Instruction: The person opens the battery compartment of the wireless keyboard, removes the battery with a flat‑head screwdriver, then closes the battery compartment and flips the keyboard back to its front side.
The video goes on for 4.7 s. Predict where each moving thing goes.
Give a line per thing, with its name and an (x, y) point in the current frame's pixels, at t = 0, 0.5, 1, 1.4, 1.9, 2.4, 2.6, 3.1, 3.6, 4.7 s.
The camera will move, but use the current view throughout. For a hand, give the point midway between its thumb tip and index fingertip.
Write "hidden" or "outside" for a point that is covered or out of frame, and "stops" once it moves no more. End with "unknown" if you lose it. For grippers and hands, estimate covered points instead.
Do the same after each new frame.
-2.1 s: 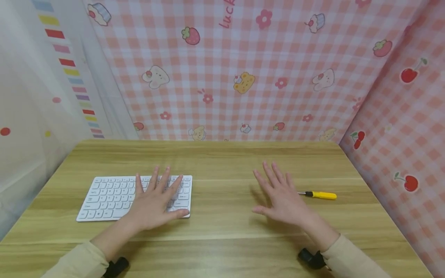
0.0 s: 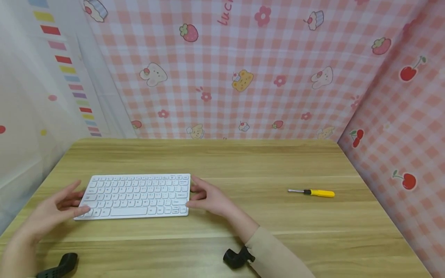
white wireless keyboard: (135, 196) (137, 197) (162, 186) (185, 181) (209, 186) (218, 193) stops
left hand: (89, 192) (97, 193) (116, 187) (138, 182) (162, 186) (173, 193) (173, 193) (172, 195) (177, 181) (255, 187)
right hand: (189, 187) (190, 189) (213, 180) (235, 176) (255, 182) (261, 187) (261, 188) (262, 190) (262, 190) (268, 187)

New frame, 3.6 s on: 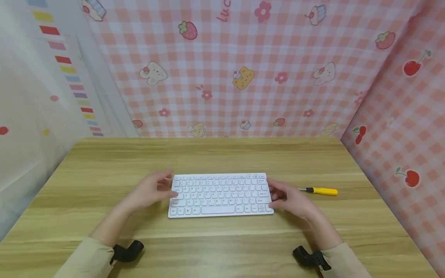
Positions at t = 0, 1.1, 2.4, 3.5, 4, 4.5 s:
white wireless keyboard: (220, 195) (220, 195) (220, 195) (240, 180) (243, 173) (245, 159)
left hand: (178, 181) (257, 186) (265, 196) (274, 157) (256, 142) (238, 134)
right hand: (264, 189) (270, 185) (288, 173) (276, 170) (269, 172) (263, 177)

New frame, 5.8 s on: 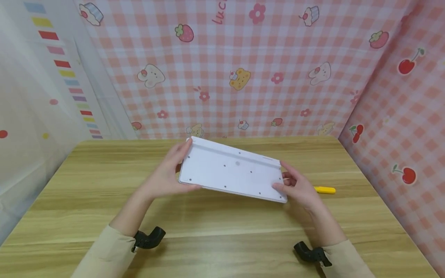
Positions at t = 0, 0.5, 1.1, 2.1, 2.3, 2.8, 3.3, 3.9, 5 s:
white wireless keyboard: (234, 171) (226, 183) (220, 191) (218, 197) stops
small white battery cover: (270, 160) (260, 165) (253, 170) (250, 178) stops
left hand: (197, 161) (184, 180) (177, 189) (176, 195) (176, 195) (176, 196) (177, 196) (177, 189) (214, 177)
right hand: (274, 171) (268, 175) (262, 179) (260, 185) (260, 185) (260, 185) (259, 185) (259, 181) (247, 178)

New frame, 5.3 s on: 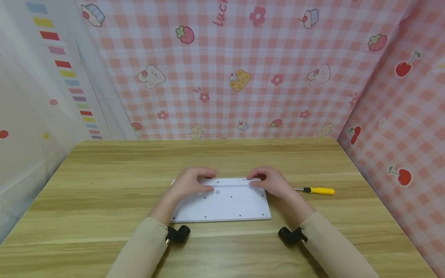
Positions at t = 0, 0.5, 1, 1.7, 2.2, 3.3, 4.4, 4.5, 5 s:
small white battery cover: (249, 180) (248, 180) (247, 180) (259, 169) (280, 165) stops
right hand: (246, 179) (246, 179) (246, 178) (257, 167) (276, 163) (275, 164) (311, 178) (312, 180) (312, 185)

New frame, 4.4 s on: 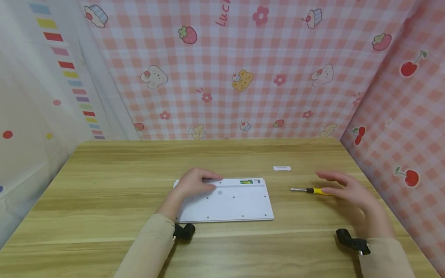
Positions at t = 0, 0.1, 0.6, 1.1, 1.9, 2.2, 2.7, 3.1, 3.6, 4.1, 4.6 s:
yellow-handled flat-head screwdriver: (314, 191) (314, 191) (314, 191) (314, 190) (312, 181) (302, 177) (289, 171) (280, 169) (273, 169) (267, 170) (260, 168)
right hand: (314, 179) (315, 180) (315, 186) (316, 188) (315, 181) (305, 176) (294, 170) (285, 165) (276, 162) (270, 163) (261, 162)

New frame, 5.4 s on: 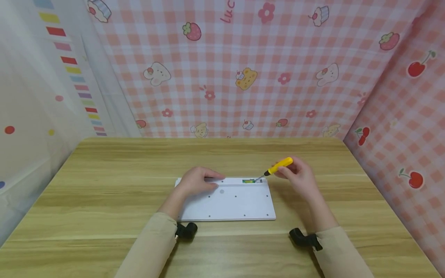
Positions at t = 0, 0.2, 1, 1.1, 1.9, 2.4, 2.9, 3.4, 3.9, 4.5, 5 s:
yellow-handled flat-head screwdriver: (272, 171) (273, 171) (273, 171) (273, 171) (273, 171) (273, 169) (280, 167) (306, 173) (312, 184) (309, 188) (309, 189)
right hand: (274, 163) (276, 163) (277, 163) (277, 164) (277, 164) (279, 162) (284, 161) (310, 170) (316, 181) (313, 185) (312, 185)

